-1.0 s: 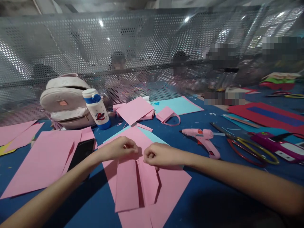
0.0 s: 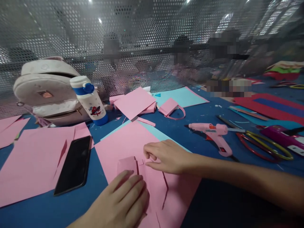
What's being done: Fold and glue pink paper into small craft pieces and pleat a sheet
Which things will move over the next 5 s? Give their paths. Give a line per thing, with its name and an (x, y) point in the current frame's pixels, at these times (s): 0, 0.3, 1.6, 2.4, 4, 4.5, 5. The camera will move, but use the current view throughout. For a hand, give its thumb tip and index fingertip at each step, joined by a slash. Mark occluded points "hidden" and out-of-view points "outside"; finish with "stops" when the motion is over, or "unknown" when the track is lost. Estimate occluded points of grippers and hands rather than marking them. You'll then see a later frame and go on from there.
pink hot glue gun: (214, 133) (214, 133) (214, 133) (214, 133) (210, 133) (158, 137) (154, 138)
narrow pink paper strip: (153, 215) (153, 216) (157, 221) (154, 211) stops
left hand: (147, 205)/(150, 192) (144, 201)/(150, 189) (153, 200)/(151, 182) (147, 217)/(148, 183) (140, 210)/(147, 184) stops
right hand: (147, 163)/(151, 160) (148, 165)/(146, 159) (140, 156)/(143, 158) (139, 154)/(140, 155) (204, 143)/(203, 139) (159, 150)/(166, 151) unknown

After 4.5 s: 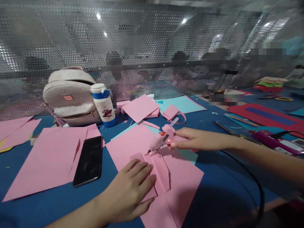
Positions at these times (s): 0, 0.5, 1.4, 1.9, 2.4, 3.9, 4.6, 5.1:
pink hot glue gun: (166, 136) (162, 137) (156, 137) (156, 137) (159, 137) (158, 136) (157, 132) (158, 135)

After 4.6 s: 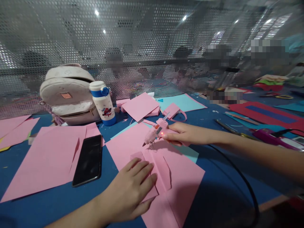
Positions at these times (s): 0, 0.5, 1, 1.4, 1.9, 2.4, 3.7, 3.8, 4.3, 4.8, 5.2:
pink hot glue gun: (158, 131) (159, 134) (161, 134) (172, 117) (205, 126) (207, 128) stops
narrow pink paper strip: (164, 200) (164, 200) (164, 200) (164, 200) (164, 200) (164, 200) (163, 191) stops
right hand: (161, 137)/(176, 143) (161, 139)/(175, 145) (164, 139)/(179, 145) (170, 121)/(174, 131) (199, 130)/(205, 137) (218, 141)/(209, 136) (153, 140)/(146, 143) (153, 140)/(146, 144) (154, 143)/(150, 149) (155, 151)/(150, 155) (159, 150)/(149, 153)

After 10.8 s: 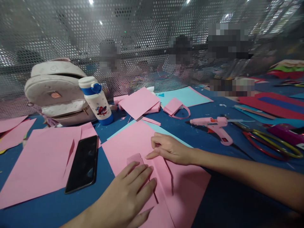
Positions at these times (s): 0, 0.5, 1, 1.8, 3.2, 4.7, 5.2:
folded pink paper piece: (153, 172) (153, 172) (153, 172) (147, 175) (140, 172) (134, 175) (133, 174)
narrow pink paper strip: (162, 201) (162, 201) (162, 201) (161, 207) (167, 167) (161, 157) (163, 158)
left hand: (152, 210)/(157, 181) (152, 210)/(157, 181) (152, 209)/(156, 181) (139, 193)/(134, 143) (129, 154)/(126, 137) (127, 152)/(112, 171) (128, 152)/(113, 171)
right hand: (154, 150)/(148, 160) (155, 152)/(154, 162) (154, 155)/(153, 162) (159, 144)/(154, 155) (153, 151)/(157, 158) (158, 156)/(154, 159) (159, 152)/(155, 159)

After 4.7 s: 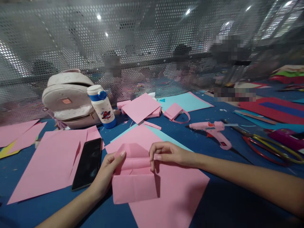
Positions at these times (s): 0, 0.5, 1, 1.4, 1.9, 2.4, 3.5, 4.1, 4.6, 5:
folded pink paper piece: (134, 174) (134, 173) (133, 174) (135, 174) (136, 178) (139, 181) (148, 184) (150, 172) (148, 172) (143, 175)
narrow pink paper strip: (159, 158) (161, 159) (163, 164) (153, 164) hidden hidden (167, 209) (161, 209) (164, 218) (160, 210)
left hand: (129, 153)/(115, 170) (129, 153)/(115, 170) (128, 151)/(115, 169) (129, 151)/(119, 168) (134, 153)/(131, 166) (138, 155)/(136, 171) (157, 156)/(158, 154) (148, 190)/(155, 181) (144, 196)/(153, 174) (139, 199)/(137, 149)
right hand: (156, 156)/(152, 160) (157, 153)/(153, 160) (156, 163)/(153, 165) (154, 170)/(156, 170) (162, 165)/(165, 165) (162, 167)/(163, 166) (162, 174)/(171, 172) (157, 168)/(167, 165) (161, 185)/(164, 169) outside

